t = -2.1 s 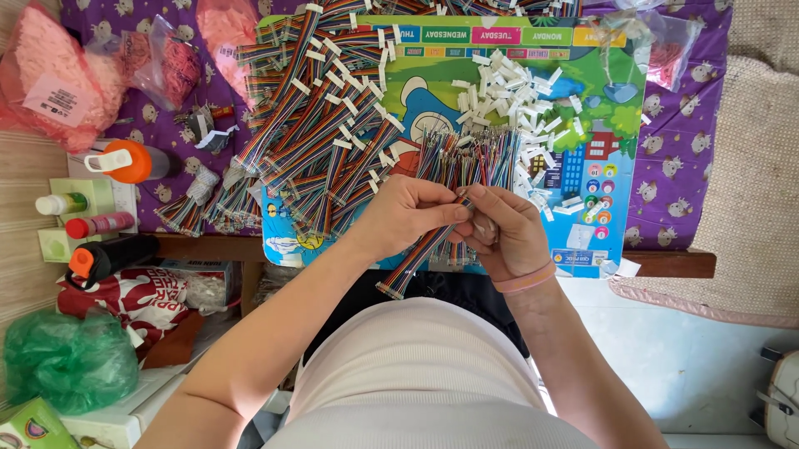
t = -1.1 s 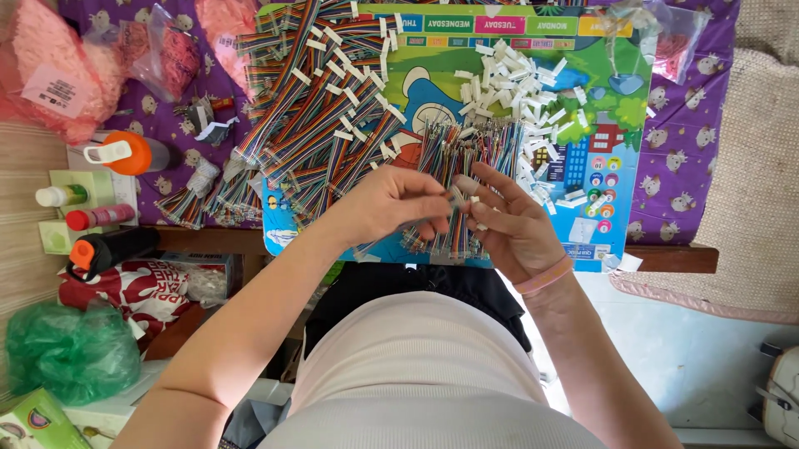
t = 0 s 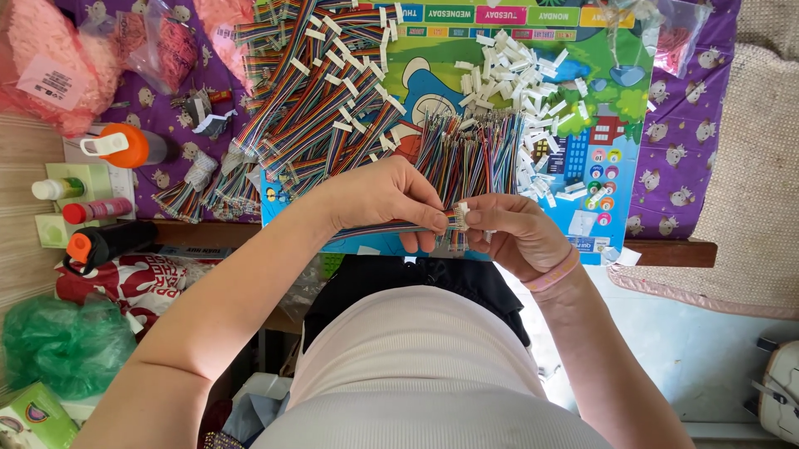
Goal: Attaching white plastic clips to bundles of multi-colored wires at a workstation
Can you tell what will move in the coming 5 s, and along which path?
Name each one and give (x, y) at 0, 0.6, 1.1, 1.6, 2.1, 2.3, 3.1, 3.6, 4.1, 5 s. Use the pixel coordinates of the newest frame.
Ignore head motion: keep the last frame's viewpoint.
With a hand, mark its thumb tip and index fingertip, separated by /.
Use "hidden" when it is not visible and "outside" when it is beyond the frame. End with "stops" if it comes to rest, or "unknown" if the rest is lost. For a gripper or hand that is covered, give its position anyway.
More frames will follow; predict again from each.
multicolored ribbon wire bundle: (387, 227) (386, 226) (387, 229) (406, 221) (409, 209) (413, 212) (400, 227) (411, 221) (387, 144) (389, 140)
white plastic connector clip: (462, 213) (459, 211) (463, 213) (466, 203) (466, 198) (467, 197) (471, 203) (467, 202) (395, 94) (391, 94)
left hand: (446, 226)/(449, 229) (443, 225)/(450, 230) (442, 225)/(448, 229) (455, 214)/(458, 227) (450, 205)/(452, 226) (446, 211)/(443, 230) (442, 192)/(446, 203) (449, 193)/(453, 204) (421, 147)/(419, 117) (494, 185)/(490, 198)
right hand: (473, 222)/(461, 207) (471, 219)/(460, 205) (465, 218)/(461, 207) (464, 212)/(463, 204) (461, 204)/(462, 195) (462, 205)/(463, 197) (472, 209)/(469, 200) (463, 209)/(461, 201) (483, 228)/(508, 223) (472, 243)/(470, 246)

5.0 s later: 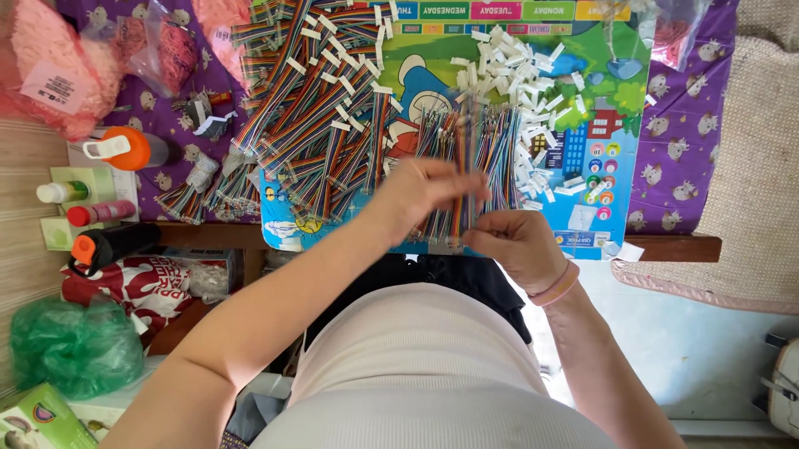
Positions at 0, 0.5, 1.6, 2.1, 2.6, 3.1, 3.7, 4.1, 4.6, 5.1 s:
multicolored ribbon wire bundle: (464, 175) (430, 217) (409, 227) (392, 220) (391, 220) (391, 221) (389, 221) (402, 217) (410, 218) (413, 215)
left hand: (486, 177)/(483, 191) (486, 185)/(480, 196) (466, 213)/(467, 221) (456, 224)/(453, 226) (452, 225)/(451, 226) (452, 226)/(452, 229) (449, 224)/(449, 226) (453, 219)/(455, 233) (456, 212)/(451, 234) (453, 210)/(448, 234)
right hand: (468, 237)/(467, 241) (490, 162)/(483, 166) (473, 206)/(460, 192) (479, 218)/(465, 199) (480, 220)/(464, 199) (476, 220)/(464, 198) (470, 217)/(462, 207) (468, 215)/(466, 203) stops

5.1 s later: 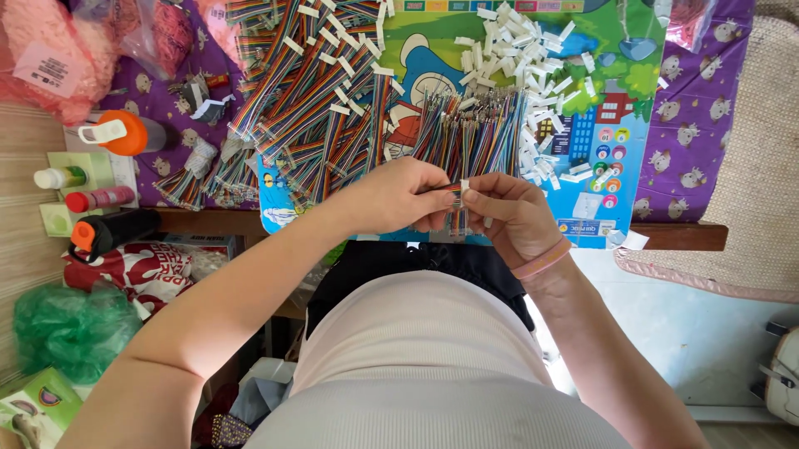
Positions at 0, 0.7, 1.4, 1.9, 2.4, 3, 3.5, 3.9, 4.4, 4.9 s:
multicolored ribbon wire bundle: (409, 205) (371, 143) stops
multicolored ribbon wire bundle: hidden hidden (474, 143) (442, 173) (420, 221) (418, 229) (406, 214) (411, 219) (408, 215) (415, 225)
white plastic connector clip: (464, 190) (405, 115) (407, 107) stops
white plastic connector clip: hidden hidden hidden hidden hidden hidden (464, 173) (463, 175) (462, 178) (470, 194)
left hand: (452, 199)/(446, 224) (402, 129)/(392, 96) (479, 195)/(486, 192) (449, 102)/(460, 105) (470, 190)/(472, 196) (469, 194)/(468, 203) (457, 186)/(457, 189) (465, 199)/(466, 203) (456, 189)/(459, 194) (462, 199)/(467, 205)
right hand: (465, 198)/(466, 190) (451, 233)/(481, 224) (468, 208)/(464, 220) (450, 229)/(441, 235) (477, 163)/(473, 169) (473, 167)/(468, 179) (473, 201)/(480, 155) (472, 175)/(464, 176) (483, 176)/(468, 173) (472, 185)/(470, 186)

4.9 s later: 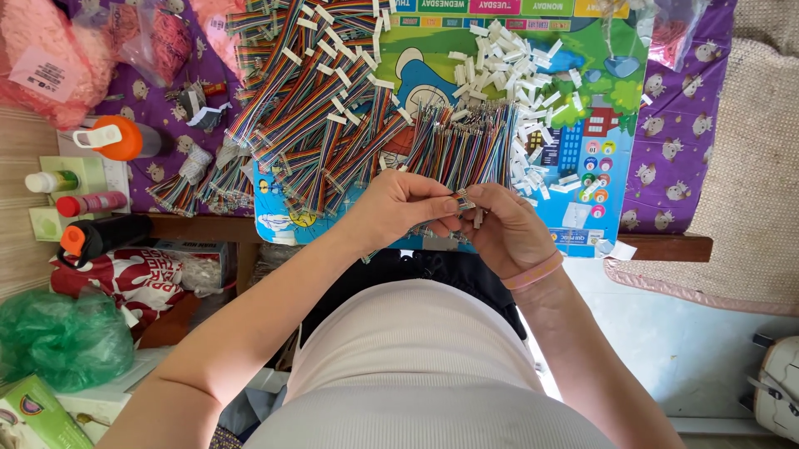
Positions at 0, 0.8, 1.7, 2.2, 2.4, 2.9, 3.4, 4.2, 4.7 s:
multicolored ribbon wire bundle: (411, 231) (406, 238) (393, 233) stops
white plastic connector clip: (464, 201) (464, 219) (464, 222) (462, 224) (461, 224) (460, 223) (459, 226) (460, 224) (461, 217)
left hand: (457, 205)/(462, 211) (456, 232)/(459, 235) (447, 234)/(448, 237) (445, 232)/(449, 236) (444, 233)/(447, 235) (443, 235)/(450, 239) (444, 238)/(450, 241) (445, 234)/(449, 242) (447, 231)/(446, 242)
right hand: (467, 192)/(465, 193) (468, 204)/(458, 194) (473, 224)/(463, 216) (472, 225)/(459, 215) (474, 226)/(461, 215) (473, 225)/(462, 217) (468, 229)/(457, 222) (463, 230)/(458, 220) (460, 223)/(461, 216)

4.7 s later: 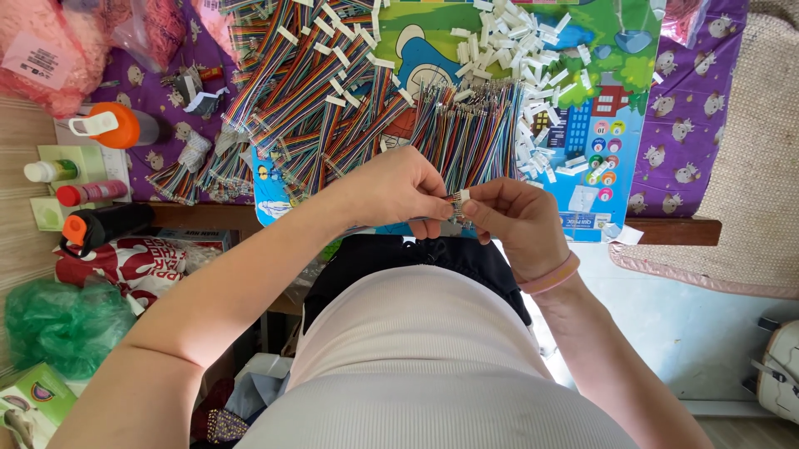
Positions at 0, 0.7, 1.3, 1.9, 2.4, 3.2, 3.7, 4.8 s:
multicolored ribbon wire bundle: (397, 217) (400, 219) (401, 207) (403, 215) (349, 146) stops
white plastic connector clip: (464, 200) (460, 205) (458, 187) (453, 198) (385, 102) stops
handful of white plastic clips: (511, 41) (511, 41) (511, 41) (511, 41) (511, 41) (521, 26) (562, 85) (572, 96)
left hand: (449, 213)/(449, 225) (445, 208)/(444, 226) (444, 199)/(444, 218) (439, 195)/(440, 219) (367, 113)/(358, 84) (385, 132)/(375, 106) (387, 138)/(381, 117) (417, 214)/(431, 196)
right hand: (463, 206)/(464, 199) (458, 211)/(460, 202) (457, 193)/(457, 188) (450, 204)/(451, 196) (540, 149)/(581, 123) (465, 36)/(453, 9) (526, 75)/(526, 58) (589, 63)/(580, 66)

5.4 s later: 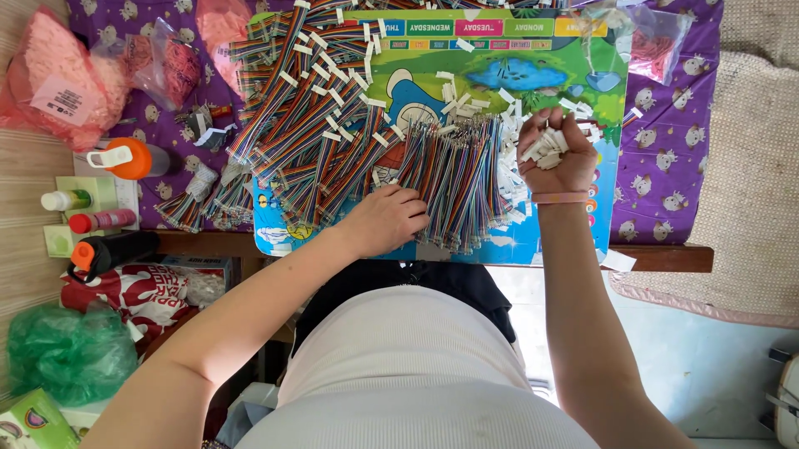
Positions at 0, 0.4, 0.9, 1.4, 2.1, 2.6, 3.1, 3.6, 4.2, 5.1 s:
multicolored ribbon wire bundle: hidden hidden hidden hidden (434, 177) (433, 185) (449, 197) (457, 196) (444, 225) (431, 225)
handful of white plastic clips: (546, 147) (522, 176) (502, 182) (499, 203) (457, 242) (474, 263) hidden hidden (512, 206) (504, 218)
left hand: (415, 237)/(422, 219) (420, 236)/(429, 211) (476, 203)/(492, 180) (414, 235)/(425, 195) (423, 209)/(419, 206) (451, 189)/(460, 182) (453, 149)/(466, 156) (467, 175)/(475, 182) (483, 197)/(484, 204) (468, 202)/(474, 207)
right hand: (569, 115)/(556, 115) (536, 143)/(518, 141) (509, 156)/(497, 145) (493, 163)/(478, 160) (433, 215)/(429, 223) (444, 251)/(450, 262) (455, 261)/(477, 285) (458, 260)/(477, 282) (492, 162)/(489, 202) (481, 175)/(476, 197)

